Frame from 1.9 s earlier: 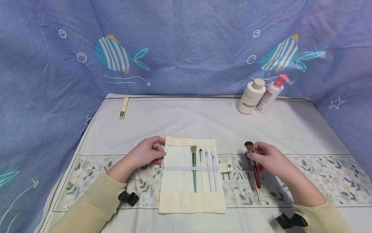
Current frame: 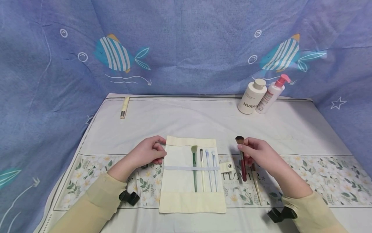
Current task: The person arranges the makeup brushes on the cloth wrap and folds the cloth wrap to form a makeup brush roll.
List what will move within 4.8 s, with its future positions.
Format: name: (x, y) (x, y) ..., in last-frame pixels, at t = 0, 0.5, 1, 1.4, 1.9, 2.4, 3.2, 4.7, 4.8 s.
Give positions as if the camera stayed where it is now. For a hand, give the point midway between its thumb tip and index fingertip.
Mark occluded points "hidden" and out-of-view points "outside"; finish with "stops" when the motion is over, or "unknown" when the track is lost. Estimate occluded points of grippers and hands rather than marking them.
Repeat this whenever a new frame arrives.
red-handled makeup brush: (242, 159) (240, 159) (238, 158) (234, 157) (230, 157) (225, 157) (214, 157) (195, 151) (194, 151)
right hand: (241, 150) (240, 150) (239, 149) (235, 148) (231, 147) (226, 147) (216, 147) (199, 142) (198, 141)

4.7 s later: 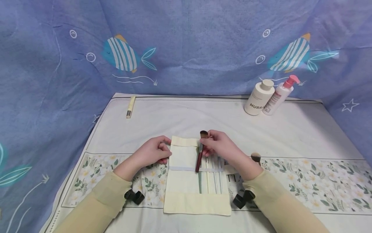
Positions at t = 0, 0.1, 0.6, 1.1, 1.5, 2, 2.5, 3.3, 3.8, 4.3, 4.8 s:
red-handled makeup brush: (201, 152) (200, 152) (197, 148) (195, 149) (194, 152) (194, 154) (192, 160) (190, 167) stops
right hand: (204, 143) (203, 142) (202, 139) (198, 141) (198, 143) (198, 146) (198, 150) (194, 157) (198, 153) (218, 148) (231, 152)

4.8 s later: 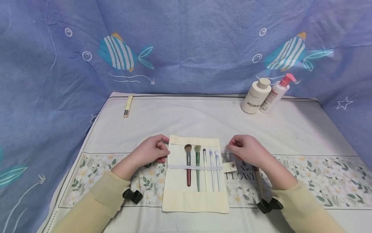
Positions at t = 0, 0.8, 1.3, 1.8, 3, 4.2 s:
cream-handled angled makeup brush: (258, 178) (258, 178) (259, 180) (259, 179) (259, 174) (249, 167)
right hand: (229, 150) (249, 163) (256, 168) (256, 167) (255, 161) (245, 153)

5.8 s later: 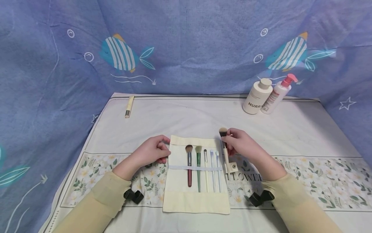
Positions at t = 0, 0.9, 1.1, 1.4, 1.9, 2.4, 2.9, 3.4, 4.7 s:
cream-handled angled makeup brush: (226, 154) (213, 151) (210, 151) (207, 151) (202, 150) (195, 149) (190, 146) (188, 142) (182, 150)
right hand: (225, 140) (213, 136) (210, 136) (207, 136) (202, 135) (198, 134) (193, 132) (193, 128) (185, 138)

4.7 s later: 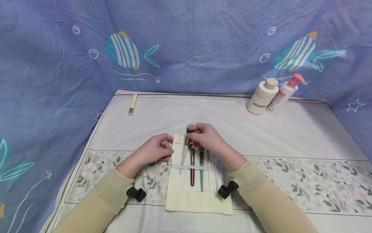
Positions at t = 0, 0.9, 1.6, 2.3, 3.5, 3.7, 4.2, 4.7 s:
cream-handled angled makeup brush: (185, 150) (182, 159) (180, 165) (179, 168) (191, 172) stops
right hand: (188, 137) (184, 145) (183, 151) (183, 155) (220, 150) (226, 154) (236, 170) (238, 168)

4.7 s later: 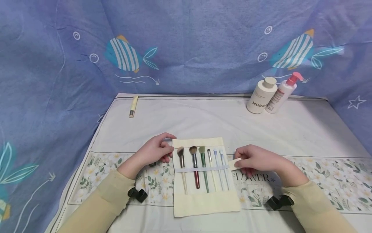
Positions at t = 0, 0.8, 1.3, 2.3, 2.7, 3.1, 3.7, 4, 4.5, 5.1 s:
cream cloth brush wrap: (203, 175) (209, 173) (210, 173) (211, 172) (212, 171) (212, 168) (211, 166) (212, 166) (214, 163) (214, 163)
left hand: (175, 143) (173, 148) (173, 148) (173, 151) (172, 152) (172, 157) (171, 172) (172, 178) (174, 186) (180, 178)
right hand: (238, 167) (237, 156) (236, 153) (245, 173) (250, 174) (244, 163) (245, 149) (246, 146) (244, 141) (243, 146)

